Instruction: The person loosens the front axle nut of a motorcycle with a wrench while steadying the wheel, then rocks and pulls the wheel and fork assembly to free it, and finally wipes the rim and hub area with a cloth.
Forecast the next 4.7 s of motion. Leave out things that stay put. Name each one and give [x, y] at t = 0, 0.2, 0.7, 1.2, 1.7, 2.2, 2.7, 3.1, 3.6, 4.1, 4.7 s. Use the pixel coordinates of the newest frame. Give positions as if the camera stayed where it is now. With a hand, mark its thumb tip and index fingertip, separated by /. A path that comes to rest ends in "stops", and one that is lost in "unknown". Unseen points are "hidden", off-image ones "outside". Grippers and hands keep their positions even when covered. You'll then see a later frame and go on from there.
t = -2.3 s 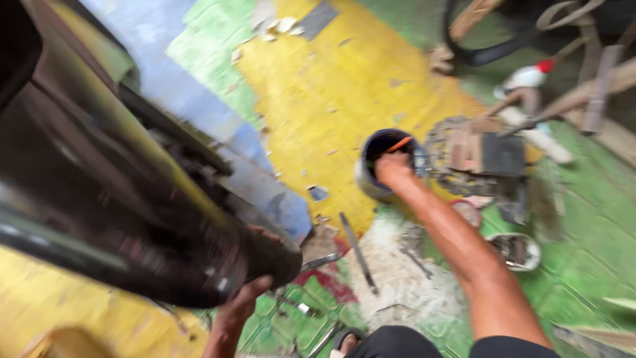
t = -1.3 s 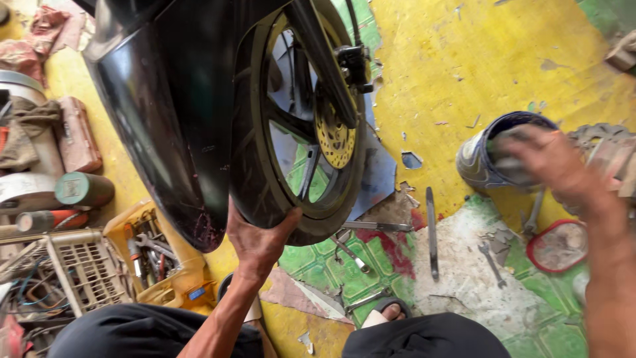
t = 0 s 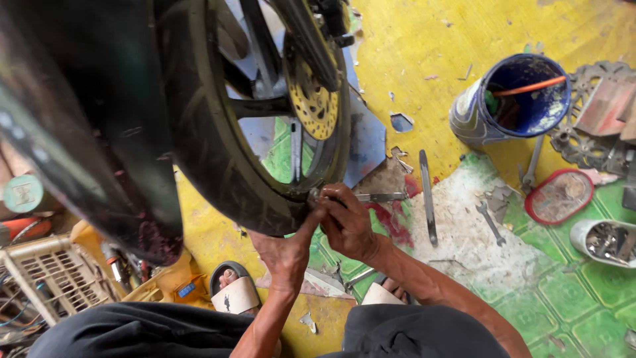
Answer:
small gray cloth: [316, 196] [313, 199] [410, 159] [515, 115] stops
flat metal tire lever: [427, 197] [427, 197] [427, 197] [430, 197] [398, 208] [363, 208] [333, 224] [343, 219] [366, 209] [364, 212] [341, 212]
left hand: [316, 209]/[292, 198] [314, 210]/[298, 203] [308, 216]/[283, 208] [328, 216]/[299, 202] [323, 211]/[264, 194] [317, 204]/[300, 196] [309, 206]/[292, 199] [304, 205]/[285, 195] [299, 200]/[273, 185] [328, 199]/[301, 189] [316, 205]/[297, 196]
right hand: [321, 210]/[322, 199] [322, 213]/[320, 202] [373, 178]/[373, 174] [431, 198]/[451, 191] [418, 218]/[412, 208] [396, 225]/[373, 204] [338, 238]/[338, 217] [361, 237]/[348, 213] [368, 223]/[360, 208] [371, 222]/[367, 216] [345, 217]/[344, 203]

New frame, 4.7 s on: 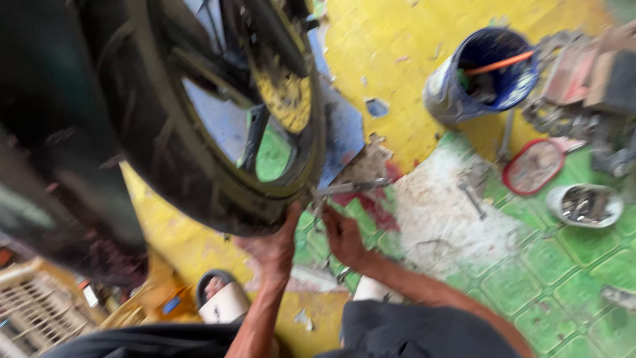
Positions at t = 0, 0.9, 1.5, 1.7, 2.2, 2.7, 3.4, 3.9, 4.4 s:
motorcycle front wheel with black tire: [219, 104] [202, 86] [195, 92] [211, 79] [223, 94] [221, 87] [215, 90] [216, 89] [210, 94]
small gray cloth: [482, 88] [482, 88] [482, 88] [482, 88] [469, 97] [277, 188] [320, 137] [315, 102] [316, 117]
flat metal tire lever: [321, 205] [399, 208] stops
black front fender and fork assembly: [55, 159] [9, 90] [41, 129] outside [25, 124] [8, 120] [64, 126] stops
left hand: [293, 201]/[272, 194] [261, 202]/[166, 171] [190, 183]/[121, 157] [224, 206]/[127, 175] [260, 203]/[166, 182] [263, 204]/[178, 186] [260, 207]/[168, 190] [179, 186]/[138, 156] [266, 221]/[164, 201]
right hand: [326, 210]/[324, 195] [314, 125]/[291, 138] [308, 163]/[293, 168] [411, 113]/[406, 102] [476, 100]/[480, 94] [307, 216]/[297, 165] [314, 151]/[314, 144] [308, 113]/[312, 106] [306, 124]/[306, 117]

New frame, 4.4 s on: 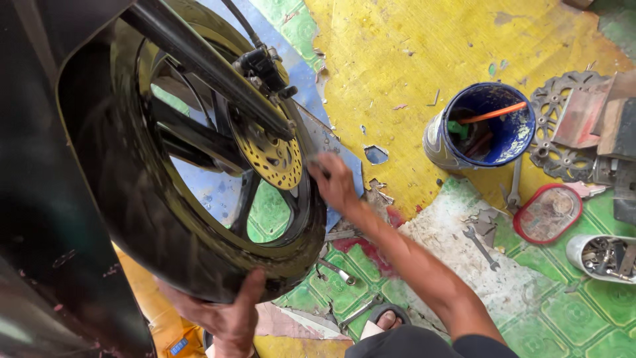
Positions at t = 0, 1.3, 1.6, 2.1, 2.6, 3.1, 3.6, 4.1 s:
motorcycle front wheel with black tire: [209, 154] [217, 149] [328, 211] [252, 112] [259, 109] [255, 102] [265, 99] [261, 100]
small gray cloth: [315, 164] [335, 182] [494, 110] [489, 125] [395, 155] [376, 184] [375, 138] [371, 145]
black front fender and fork assembly: [50, 229] [50, 229] [152, 140] [258, 34] [133, 45] stops
left hand: [259, 274]/[164, 256] [254, 277]/[235, 254] [366, 236]/[335, 202] [368, 131]/[367, 111] [379, 110]/[381, 101] [380, 118]/[381, 109] [377, 112]/[385, 117] [370, 102]/[389, 113]
right hand: [311, 166]/[311, 158] [341, 167]/[339, 161] [488, 103]/[502, 110] [495, 127]/[490, 122] [389, 168]/[385, 154] [397, 174]/[391, 162] [398, 130]/[393, 117] [383, 125]/[386, 127]

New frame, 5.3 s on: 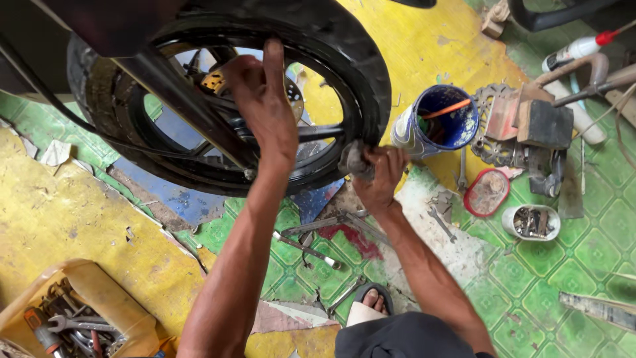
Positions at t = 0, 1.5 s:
small gray cloth: [356, 159] [351, 142]
left hand: [288, 63]/[260, 67] [353, 91]/[333, 102]
right hand: [357, 159]/[368, 155] [355, 139]/[364, 144]

